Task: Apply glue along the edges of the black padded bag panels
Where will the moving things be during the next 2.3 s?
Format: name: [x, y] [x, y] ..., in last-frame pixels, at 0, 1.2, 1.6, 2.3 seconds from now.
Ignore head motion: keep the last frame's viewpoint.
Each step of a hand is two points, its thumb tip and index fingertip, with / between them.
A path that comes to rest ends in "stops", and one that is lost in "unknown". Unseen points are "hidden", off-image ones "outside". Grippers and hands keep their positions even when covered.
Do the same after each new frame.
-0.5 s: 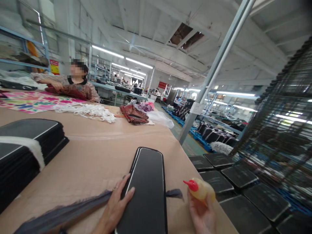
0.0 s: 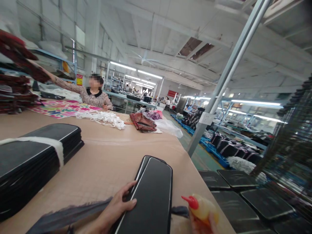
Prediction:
glue bottle with red nozzle: [203, 209] [212, 213] [213, 211] outside
black padded bag panel: [149, 197] [145, 187] [145, 186] outside
left hand: [137, 199]/[137, 182] [164, 173]/[156, 158] [161, 168]/[156, 158] unknown
right hand: [212, 210]/[202, 204] [221, 215]/[211, 206] [223, 216]/[214, 207] unknown

